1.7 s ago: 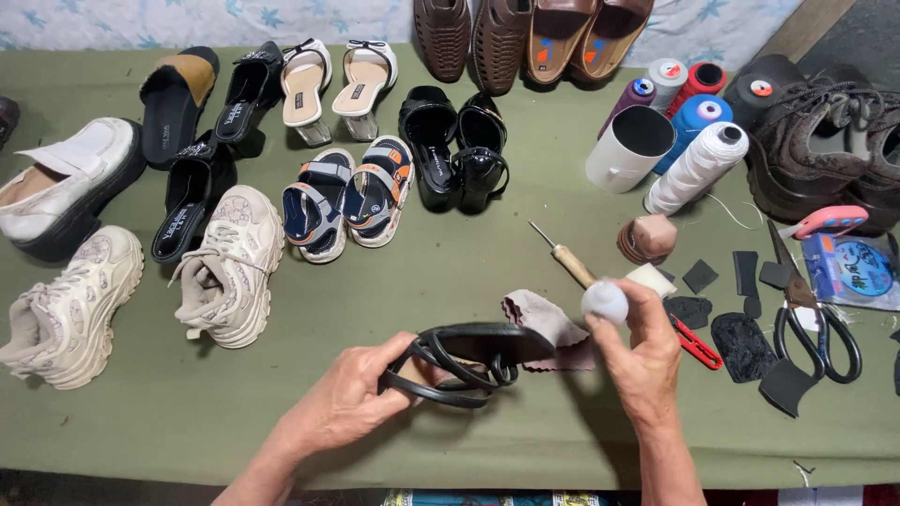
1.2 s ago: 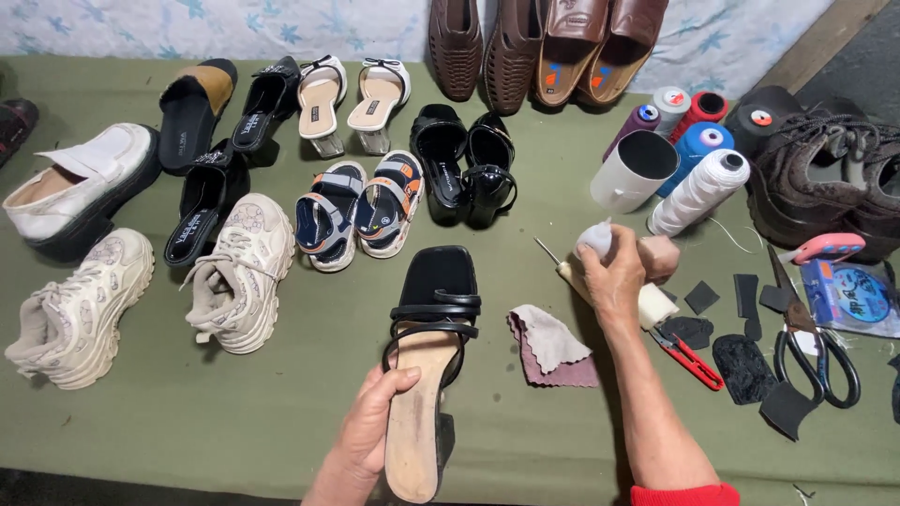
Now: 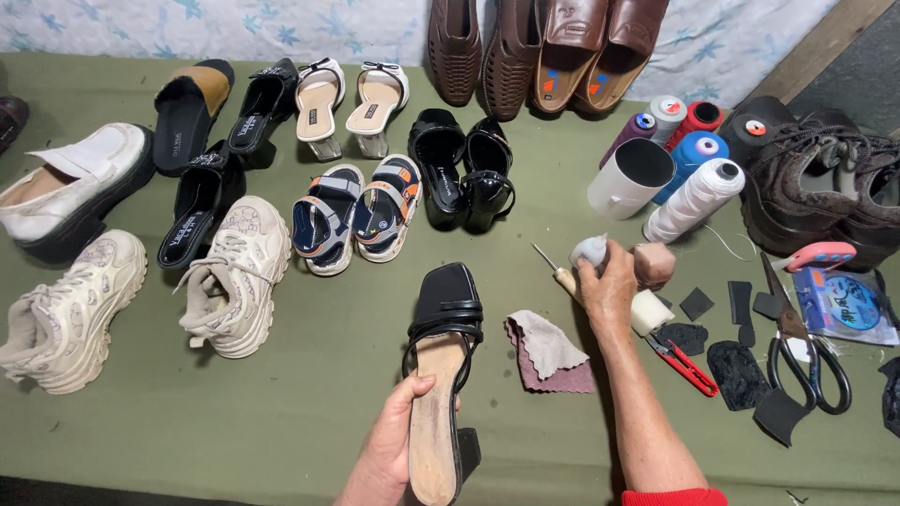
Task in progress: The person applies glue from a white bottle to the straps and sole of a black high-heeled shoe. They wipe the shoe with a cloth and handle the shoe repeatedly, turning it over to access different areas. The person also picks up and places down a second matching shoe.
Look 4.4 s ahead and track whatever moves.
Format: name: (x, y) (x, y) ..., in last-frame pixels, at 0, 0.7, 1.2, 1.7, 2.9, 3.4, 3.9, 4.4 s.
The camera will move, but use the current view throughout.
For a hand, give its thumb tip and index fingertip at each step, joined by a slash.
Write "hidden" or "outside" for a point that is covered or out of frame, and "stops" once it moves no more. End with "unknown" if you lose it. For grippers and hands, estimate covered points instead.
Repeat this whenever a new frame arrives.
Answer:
black strappy heeled sandal with tan insole: (442, 374) (441, 372) (442, 373) (442, 373) (448, 392) (450, 397) stops
white glue bottle: (591, 252) (586, 253) (586, 253) (589, 252) (547, 351) (555, 341) (551, 338) (552, 332)
left hand: (433, 381)/(448, 385) (431, 379)/(448, 383) (433, 381)/(452, 385) (433, 377)/(441, 379) (438, 398)/(451, 410) (436, 405)/(437, 420) (432, 407)/(430, 413) (431, 408)/(428, 411)
right hand: (583, 260)/(604, 241) (566, 302)/(576, 274) (575, 290)/(608, 266) (580, 258)/(605, 239) (557, 367)/(551, 333) (566, 358)/(558, 322) (563, 355)/(554, 320) (566, 351)/(557, 313)

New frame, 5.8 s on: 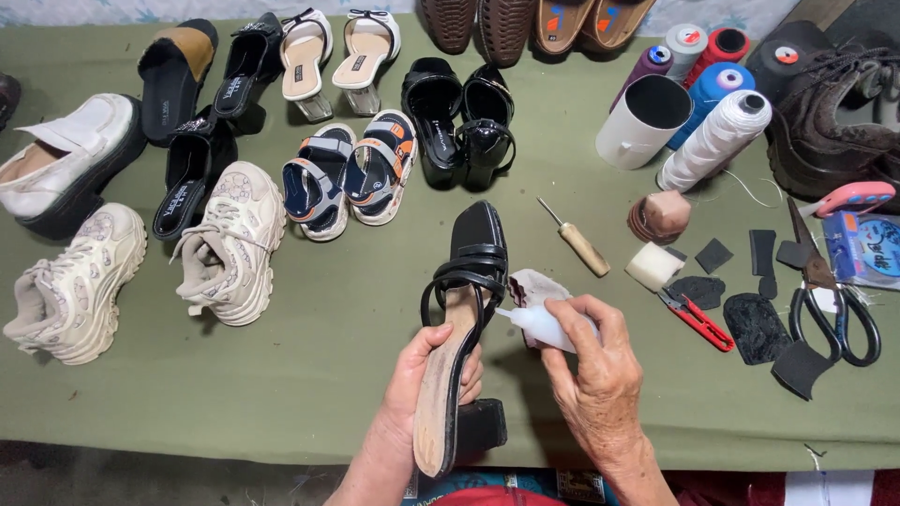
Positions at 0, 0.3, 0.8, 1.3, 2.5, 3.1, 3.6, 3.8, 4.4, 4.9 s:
black strappy heeled sandal with tan insole: (461, 332) (462, 332) (462, 330) (461, 330) (459, 330) (456, 328) (452, 327) (451, 326) (446, 324) (443, 321)
white glue bottle: (547, 325) (545, 323) (541, 325) (546, 322) (537, 330) (527, 334) (519, 350) (514, 352) (509, 363) (513, 368)
left hand: (452, 329)/(459, 353) (454, 328)/(460, 353) (454, 327)/(464, 351) (452, 328)/(455, 352) (451, 317)/(456, 350) (448, 315)/(447, 353) (443, 312)/(455, 346) (443, 312)/(454, 342) (437, 311)/(447, 346) (434, 310)/(437, 349)
right hand: (554, 339)/(550, 304) (551, 335)/(548, 304) (548, 340)/(542, 306) (556, 339)/(551, 301) (545, 341)/(538, 309) (540, 348)/(527, 314) (530, 359)/(517, 329) (528, 362)/(513, 333) (521, 370)/(511, 342) (530, 378)/(514, 345)

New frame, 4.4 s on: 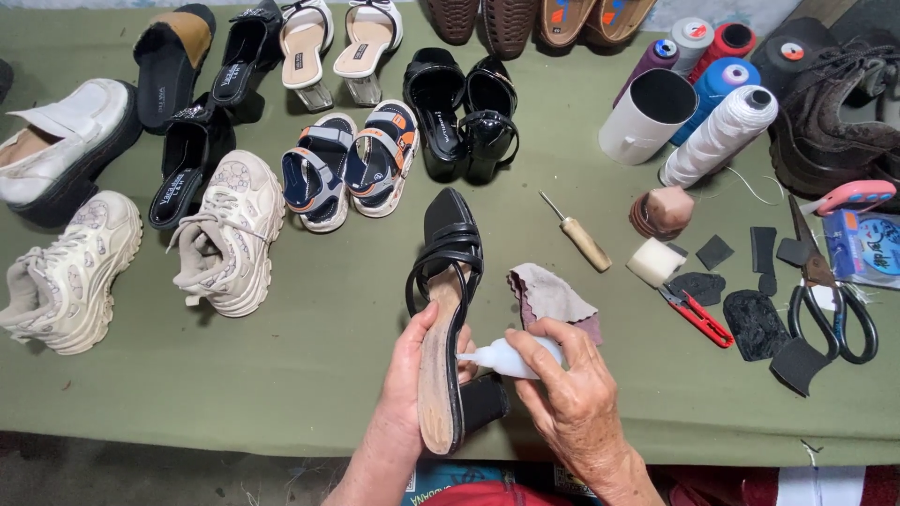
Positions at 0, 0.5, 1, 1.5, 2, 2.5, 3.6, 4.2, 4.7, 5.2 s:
black strappy heeled sandal with tan insole: (447, 318) (444, 315) (451, 311) (439, 301) (447, 304) (440, 298) (438, 296) (431, 288) (423, 285) (420, 281)
white glue bottle: (512, 357) (515, 362) (524, 354) (527, 358) (520, 357) (518, 364) (524, 371) (525, 373) (521, 375) (518, 378)
left hand: (438, 304)/(449, 340) (435, 303)/(438, 342) (430, 303)/(437, 311) (425, 291)/(440, 323) (434, 293)/(449, 328) (428, 288)/(437, 323) (424, 287)/(435, 322) (418, 280)/(430, 315) (413, 277)/(427, 305) (411, 275)/(422, 299)
right hand: (523, 364)/(514, 335) (532, 372)/(517, 339) (540, 365)/(526, 331) (541, 369)/(528, 337) (535, 367)/(521, 335) (535, 371)/(516, 341) (542, 366)/(520, 349) (539, 370)/(519, 351) (532, 375)/(518, 353) (535, 377)/(515, 356)

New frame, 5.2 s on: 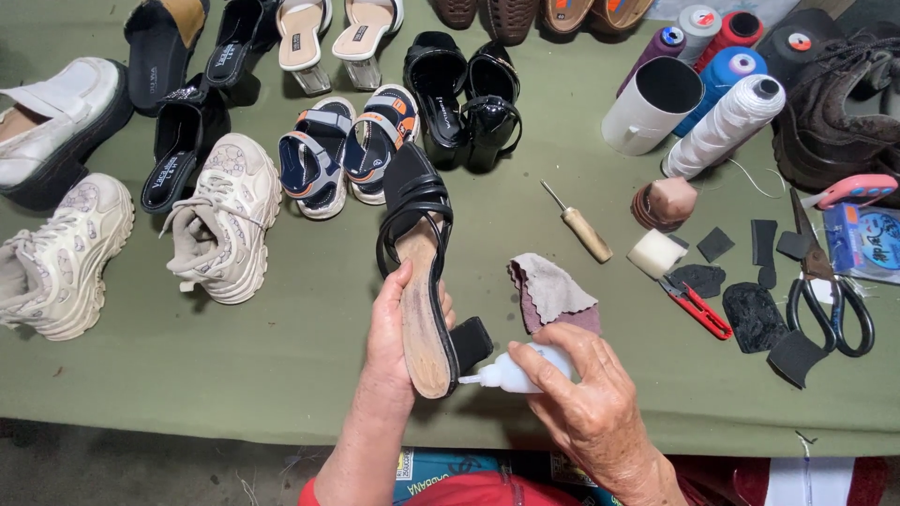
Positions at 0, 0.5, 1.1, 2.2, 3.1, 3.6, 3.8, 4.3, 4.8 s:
black strappy heeled sandal with tan insole: (420, 271) (419, 270) (416, 268) (412, 266) (423, 270) (431, 272) (438, 275) (449, 279) (455, 287)
white glue bottle: (520, 370) (531, 362) (532, 365) (540, 361) (541, 357) (540, 356) (537, 354) (541, 349) (547, 337)
left hand: (411, 265)/(422, 289) (407, 264)/(427, 282) (405, 263)/(431, 274) (396, 264)/(425, 284) (406, 265)/(436, 284) (418, 268)/(449, 279) (422, 269)/(453, 279) (433, 272)/(462, 271) (440, 277)/(464, 287)
right hand: (537, 368)/(517, 347) (547, 364)/(532, 338) (548, 365)/(531, 342) (557, 368)/(541, 338) (556, 363)/(540, 333) (554, 361)/(541, 331) (552, 361)/(537, 333) (556, 357)/(541, 323) (559, 348)/(547, 315)

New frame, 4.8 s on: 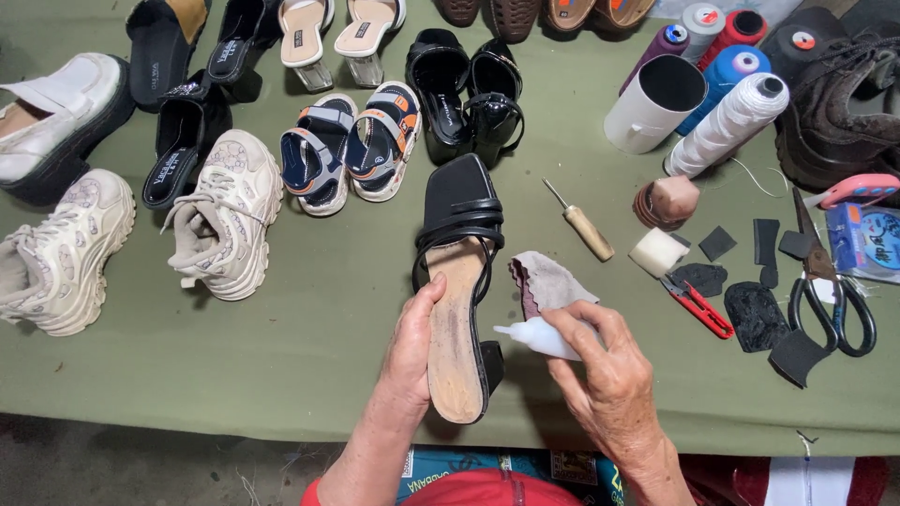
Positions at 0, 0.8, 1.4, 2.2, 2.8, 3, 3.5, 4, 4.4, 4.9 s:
black strappy heeled sandal with tan insole: (457, 285) (454, 296) (457, 289) (458, 282) (456, 283) (457, 284) (456, 282) (458, 282) (466, 279) (463, 256)
white glue bottle: (548, 336) (635, 248) (613, 161) stops
left hand: (442, 276)/(466, 286) (439, 290)/(444, 290) (445, 281)/(452, 285) (445, 274)/(461, 272) (444, 274)/(457, 276) (445, 274)/(458, 277) (446, 273)/(458, 274) (448, 272)/(458, 277) (453, 272)/(457, 277) (453, 247)/(466, 251)
right hand: (561, 348)/(549, 314) (616, 258)/(636, 242) (602, 170)/(622, 157) (598, 170)/(621, 157) (601, 174)/(634, 150) (598, 179)/(627, 160) (581, 231)/(603, 204) (582, 249)/(594, 220) (584, 276)/(595, 238) (579, 290)/(589, 263)

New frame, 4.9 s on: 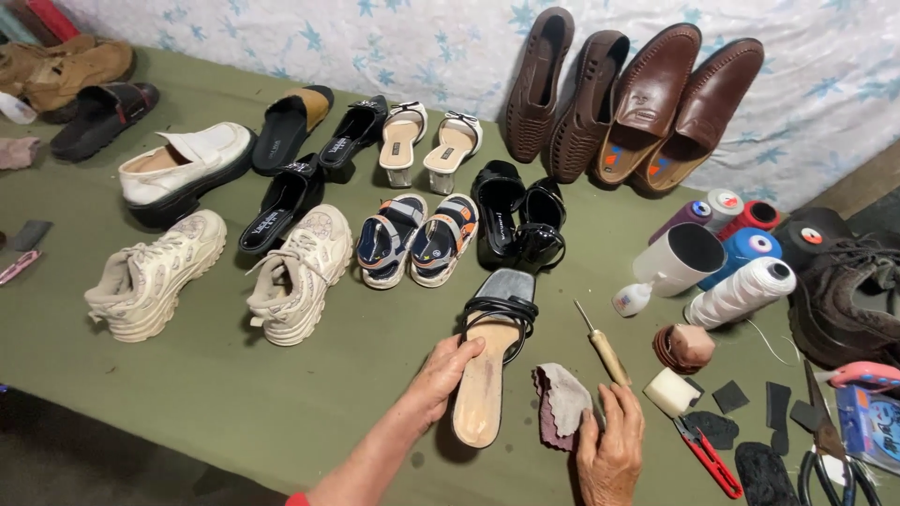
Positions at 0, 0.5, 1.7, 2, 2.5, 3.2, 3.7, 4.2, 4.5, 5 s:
black strappy heeled sandal with tan insole: (489, 354) (476, 351) (412, 237) (423, 234) (435, 242) (444, 248) (433, 243) (430, 243) (432, 220) (492, 171)
black patent ankle-strap shoe: (541, 226) (541, 226) (541, 226) (541, 226) (540, 226) (588, 222) stops
black open-toe heeled sandal with black insole: (498, 214) (498, 214) (498, 214) (498, 214) (498, 214) (498, 214) (498, 214) (497, 214) (507, 218) (533, 290)
left hand: (483, 344)/(492, 350) (464, 346)/(455, 358) (392, 232)/(396, 246) (410, 227)/(415, 234) (420, 235)/(420, 245) (427, 241)/(424, 249) (420, 235)/(422, 243) (416, 233)/(420, 244) (419, 214)/(422, 223) (480, 167)/(476, 179)
right hand: (591, 412)/(603, 388) (593, 408)/(605, 388) (583, 378)/(597, 346) (532, 273)/(580, 231) (514, 261)/(552, 242) (553, 264)/(594, 245) (554, 269)/(611, 232) (476, 248)/(516, 212) (495, 250)/(523, 226) (531, 335)/(550, 306)

